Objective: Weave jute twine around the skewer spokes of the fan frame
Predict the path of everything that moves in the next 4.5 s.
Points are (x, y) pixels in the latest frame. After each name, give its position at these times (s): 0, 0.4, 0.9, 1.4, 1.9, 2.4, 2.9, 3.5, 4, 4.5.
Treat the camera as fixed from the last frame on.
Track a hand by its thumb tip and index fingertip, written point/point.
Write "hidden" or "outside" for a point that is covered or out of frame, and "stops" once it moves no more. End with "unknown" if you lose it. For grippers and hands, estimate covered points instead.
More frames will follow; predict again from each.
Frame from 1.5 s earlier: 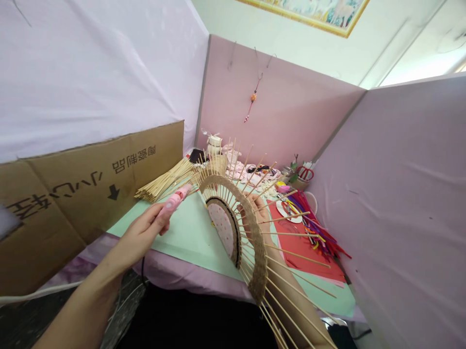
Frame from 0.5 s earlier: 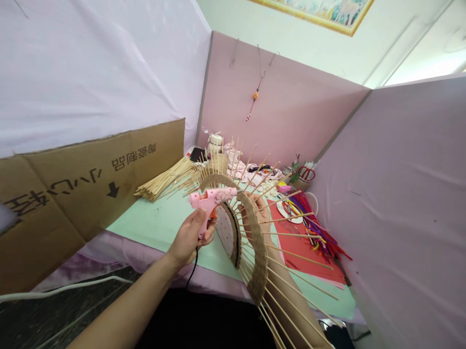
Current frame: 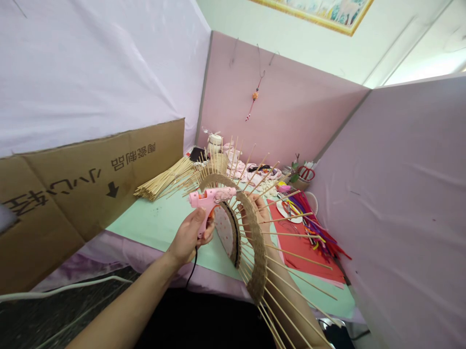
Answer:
pink hot glue gun: (208, 201) (209, 201) (209, 201) (189, 209) (175, 215) stops
jute twine strand: hidden hidden hidden hidden (254, 202) (253, 200) (249, 200) (252, 180) (250, 168) (240, 185)
left hand: (206, 206)/(214, 219) (206, 206)/(213, 220) (208, 206)/(213, 219) (185, 217)/(183, 212) (220, 214)/(224, 207) (238, 208)/(252, 202) (236, 210)/(245, 200) (235, 211)/(242, 202) stops
right hand: (245, 200)/(247, 204) (245, 199)/(247, 203) (244, 199)/(247, 205) (246, 199)/(247, 203) (246, 200)/(249, 202) (246, 197)/(248, 201) (243, 198)/(243, 202) (262, 168)/(259, 169) (258, 147)/(256, 149) (237, 177)/(238, 181)

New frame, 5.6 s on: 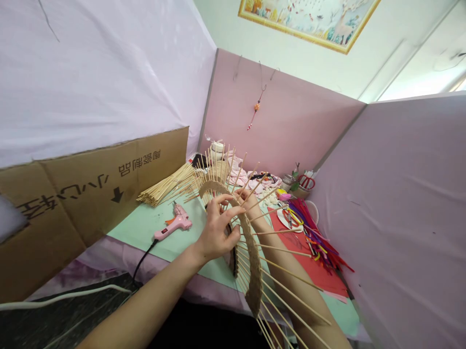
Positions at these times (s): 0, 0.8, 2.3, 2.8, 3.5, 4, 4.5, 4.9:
jute twine strand: (239, 197) (246, 186) (240, 166) (233, 161) (230, 177) (229, 186) stops
left hand: (235, 226)/(244, 211) (235, 225)/(243, 213) (237, 227)/(245, 213) (238, 226)/(245, 213) (239, 227)/(246, 211) (238, 229)/(245, 212) (236, 230)/(246, 211) (222, 197)/(227, 189)
right hand: (233, 193)/(234, 196) (250, 175)/(251, 177) (244, 150)/(240, 143) (233, 142)/(234, 139) unknown

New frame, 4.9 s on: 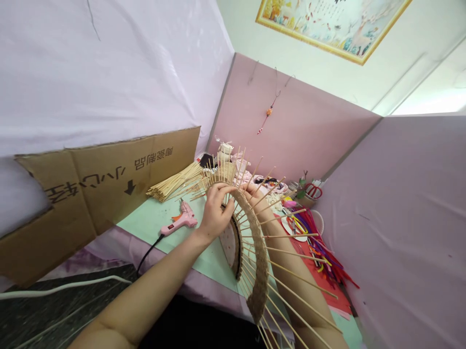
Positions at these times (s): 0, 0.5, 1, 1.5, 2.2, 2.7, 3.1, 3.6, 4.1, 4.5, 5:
left hand: (231, 198)/(237, 190) (236, 191)/(239, 186) (235, 185)/(238, 187) (234, 186)/(238, 187) (234, 195)/(238, 193) (225, 196)/(230, 183) (235, 194)/(239, 186) (234, 197)/(238, 197) (231, 202)/(238, 194) (230, 205)/(238, 195) (226, 205)/(233, 193)

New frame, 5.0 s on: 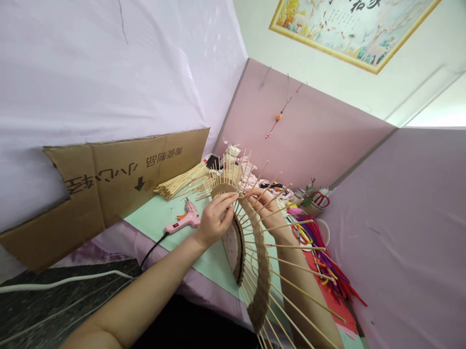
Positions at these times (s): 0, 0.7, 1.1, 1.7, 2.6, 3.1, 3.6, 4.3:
pink hot glue gun: (188, 218) (188, 218) (191, 185) (214, 190) (214, 193) (214, 193) (203, 188) (187, 219)
left hand: (232, 208)/(240, 196) (187, 228)/(184, 221) (187, 192)/(194, 199) (215, 197)/(214, 209) (216, 198)/(215, 211) (216, 198)/(214, 211) (205, 197)/(203, 205) (197, 224)/(194, 210)

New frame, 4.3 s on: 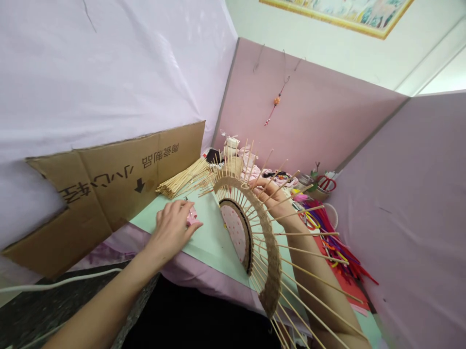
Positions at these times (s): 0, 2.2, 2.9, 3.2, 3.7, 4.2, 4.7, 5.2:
jute twine strand: (250, 184) (252, 190) (279, 220) (287, 220) (276, 234) (248, 187) (250, 185) (247, 182)
left hand: (201, 220)/(196, 207) (244, 197)/(242, 177) (239, 193)/(235, 177) (242, 193)/(237, 177) (242, 195)/(239, 181) (244, 192)/(239, 179) (248, 191)/(236, 177) (244, 191)/(235, 178)
right hand: (254, 190)/(251, 189) (256, 193)/(257, 196) (282, 212)/(278, 194) (290, 225)/(285, 198) (285, 211)/(278, 205) (250, 188)/(247, 185) (250, 184)/(252, 186) (244, 178)/(247, 181)

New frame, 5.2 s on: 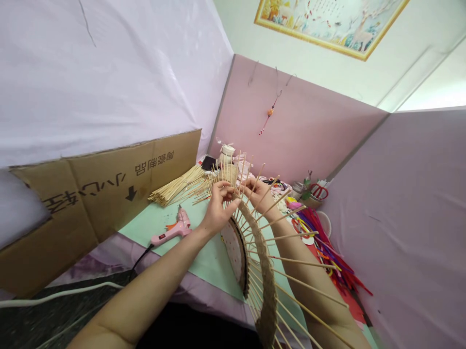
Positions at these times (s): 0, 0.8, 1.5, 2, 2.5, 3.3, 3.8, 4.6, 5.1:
jute twine strand: (242, 190) (242, 183) (243, 167) (244, 172) (242, 179) (238, 191) (236, 192) (234, 191) (235, 185)
left hand: (238, 200)/(229, 186) (229, 196)/(241, 191) (230, 195)/(239, 193) (228, 198)/(238, 195) (229, 199)/(238, 192) (226, 201)/(236, 188) (223, 203)/(231, 190) (224, 202)/(233, 191) (223, 198)/(232, 190)
right hand: (239, 186)/(242, 189) (239, 182)/(242, 183) (247, 154)/(243, 157) (248, 160)/(245, 164) unknown

